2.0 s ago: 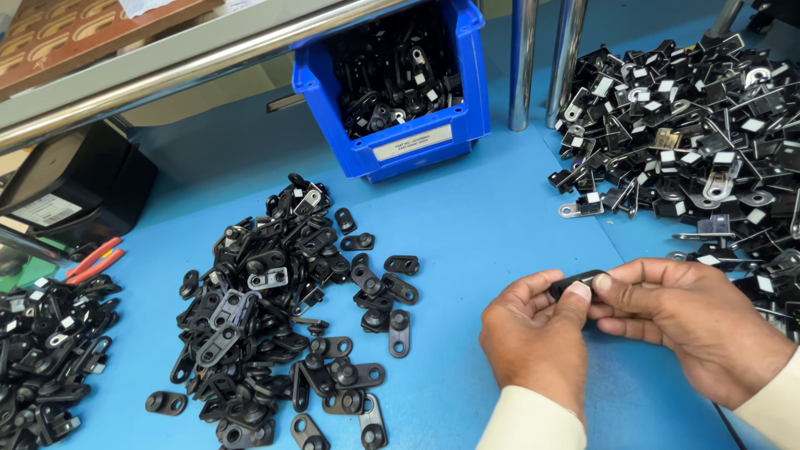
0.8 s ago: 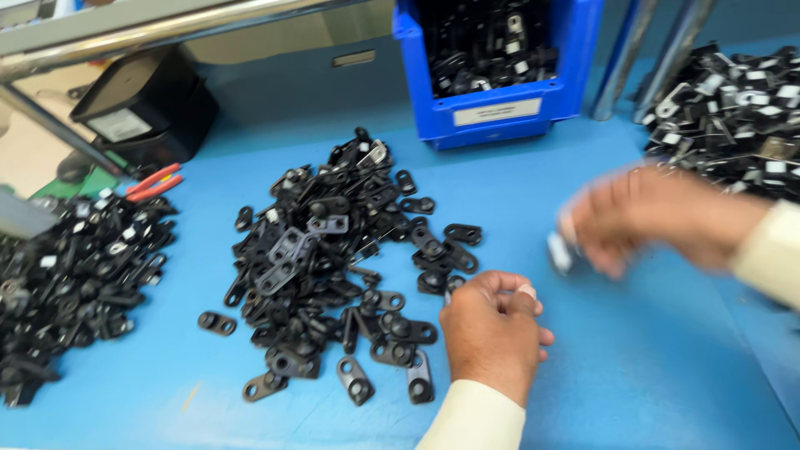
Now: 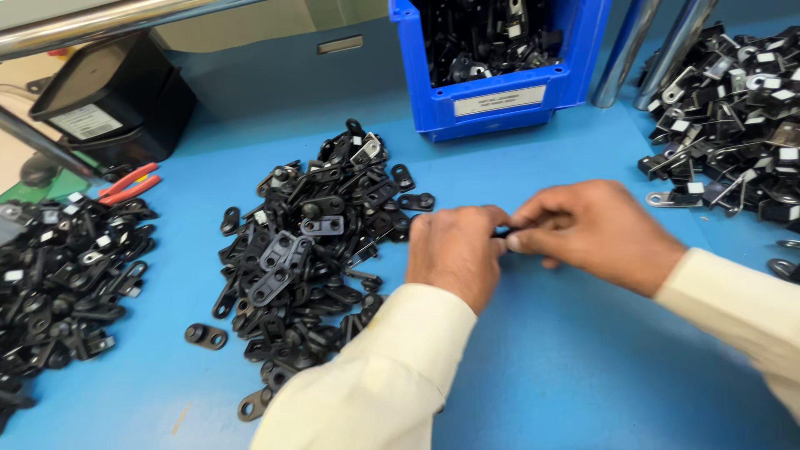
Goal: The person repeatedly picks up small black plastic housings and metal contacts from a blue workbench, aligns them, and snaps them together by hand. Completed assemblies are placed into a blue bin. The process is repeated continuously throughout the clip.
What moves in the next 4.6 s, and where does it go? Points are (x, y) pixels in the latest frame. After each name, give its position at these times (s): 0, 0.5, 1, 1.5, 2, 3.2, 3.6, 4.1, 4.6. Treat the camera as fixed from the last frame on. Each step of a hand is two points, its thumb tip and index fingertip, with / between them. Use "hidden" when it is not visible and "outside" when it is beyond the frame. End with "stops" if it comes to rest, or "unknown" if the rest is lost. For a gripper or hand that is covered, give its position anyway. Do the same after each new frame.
black plastic housing: (502, 231) (582, 284) (597, 315) (603, 321) (636, 317) (622, 292) (617, 297) (604, 291) (626, 299)
metal contact with white pad: (678, 196) (675, 199) (691, 225) (655, 245) (642, 298) (619, 293) (609, 294) (610, 288) (633, 303)
left hand: (498, 240)/(504, 220) (580, 286)/(561, 266) (579, 305)/(567, 302) (580, 303)/(574, 313) (597, 299)/(592, 311) (623, 314)/(601, 277) (607, 313)/(591, 298) (594, 309)/(583, 274) (636, 322)/(615, 280)
right hand: (517, 239)/(517, 232) (677, 209)/(695, 202) (673, 238)/(677, 211) (651, 258)/(663, 228) (647, 314)/(649, 292) (640, 287)/(628, 288) (630, 288)/(618, 288) (623, 286)/(615, 288) (633, 293)/(624, 315)

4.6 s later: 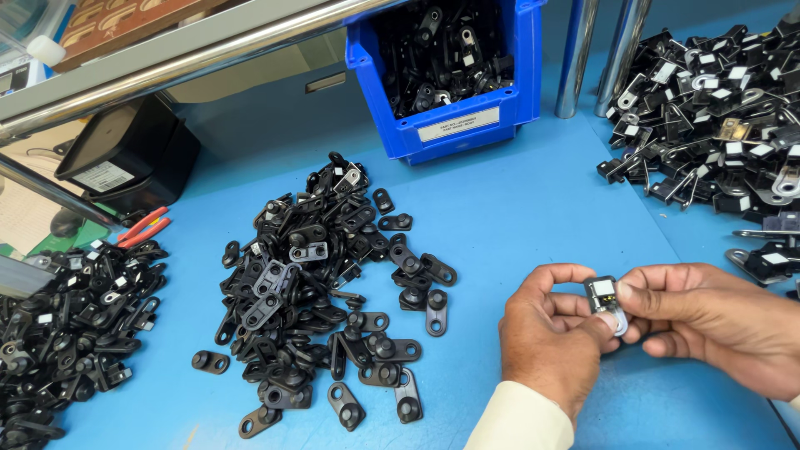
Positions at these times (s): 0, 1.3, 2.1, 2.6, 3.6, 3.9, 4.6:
black plastic housing: (600, 297) (591, 290) (593, 285) (599, 282) (615, 286) (614, 285) (623, 285)
metal contact with white pad: (606, 301) (599, 297) (601, 287) (603, 283) (620, 287) (617, 288) hidden
left hand: (614, 320)/(592, 280) (598, 315)/(584, 280) (602, 302)/(580, 270) (612, 296)/(580, 269) (621, 275)/(600, 265) (633, 282)/(604, 265) (646, 279)/(613, 273)
right hand: (622, 291)/(617, 314) (624, 309)/(610, 318) (629, 315)/(623, 322) (644, 301)/(626, 309) (678, 271)/(647, 292) (660, 288)/(646, 298) (659, 281)/(645, 287)

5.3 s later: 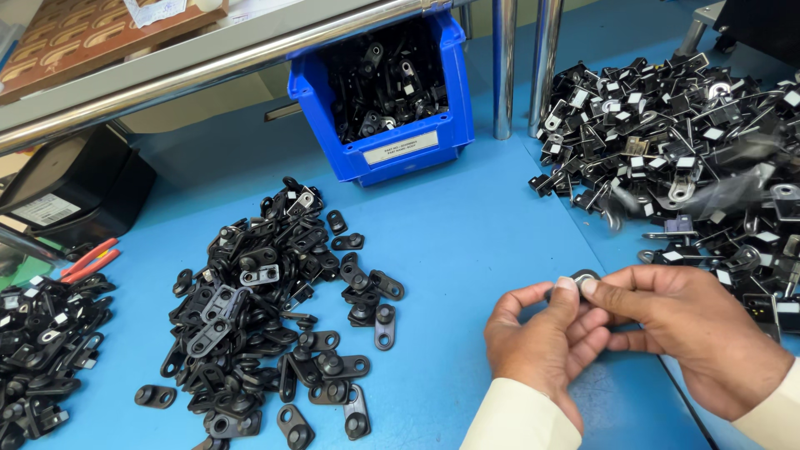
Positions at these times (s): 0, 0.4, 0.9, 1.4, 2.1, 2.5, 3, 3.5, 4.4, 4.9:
black plastic housing: hidden hidden hidden hidden (507, 300) (507, 333) (510, 322) (517, 323) (529, 312) (525, 305)
metal contact with white pad: (544, 184) (544, 184) (556, 182) (565, 180) (523, 202) (534, 256) (556, 275) (567, 290) (545, 314) (539, 295)
left hand: (563, 276)/(554, 289) (548, 286)/(532, 284) (402, 304)/(397, 285) (380, 278)/(374, 252) (496, 321)/(494, 268) (489, 355)/(502, 308) (506, 330)/(500, 311) (501, 315)/(494, 320) (524, 315)/(517, 313) (538, 316)/(519, 291)
right hand: (595, 283)/(589, 297) (589, 278)/(583, 280) (510, 172)/(507, 166) (575, 197)/(580, 164) (526, 199)/(531, 185) (541, 270)/(534, 244) (556, 286)/(554, 257) (573, 292)/(574, 275) (551, 326)/(545, 297) (557, 294)/(550, 291)

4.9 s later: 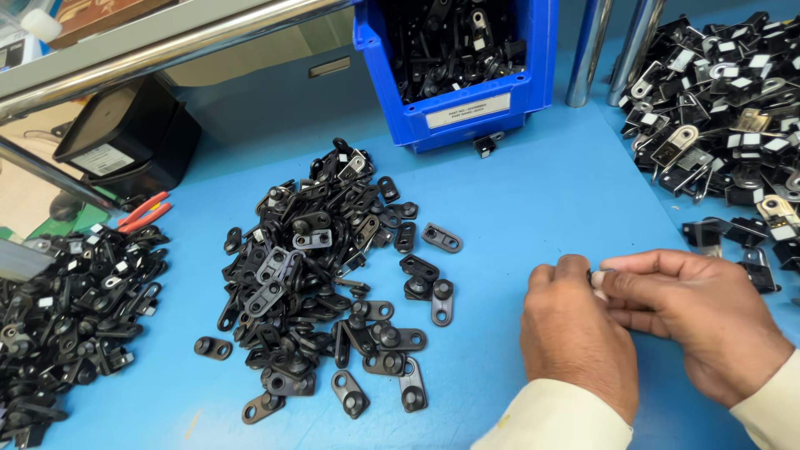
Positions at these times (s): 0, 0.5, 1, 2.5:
black plastic housing: (583, 290) (580, 283) (563, 281) (578, 283)
metal contact with white pad: (595, 280) (583, 278) (571, 285) (583, 289)
left hand: (598, 303)/(579, 276) (581, 307)/(572, 287) (569, 304)/(544, 279) (582, 301)/(570, 292)
right hand: (616, 281)/(606, 277) (611, 266)/(601, 267) (603, 276)/(599, 279) (610, 297)/(600, 300)

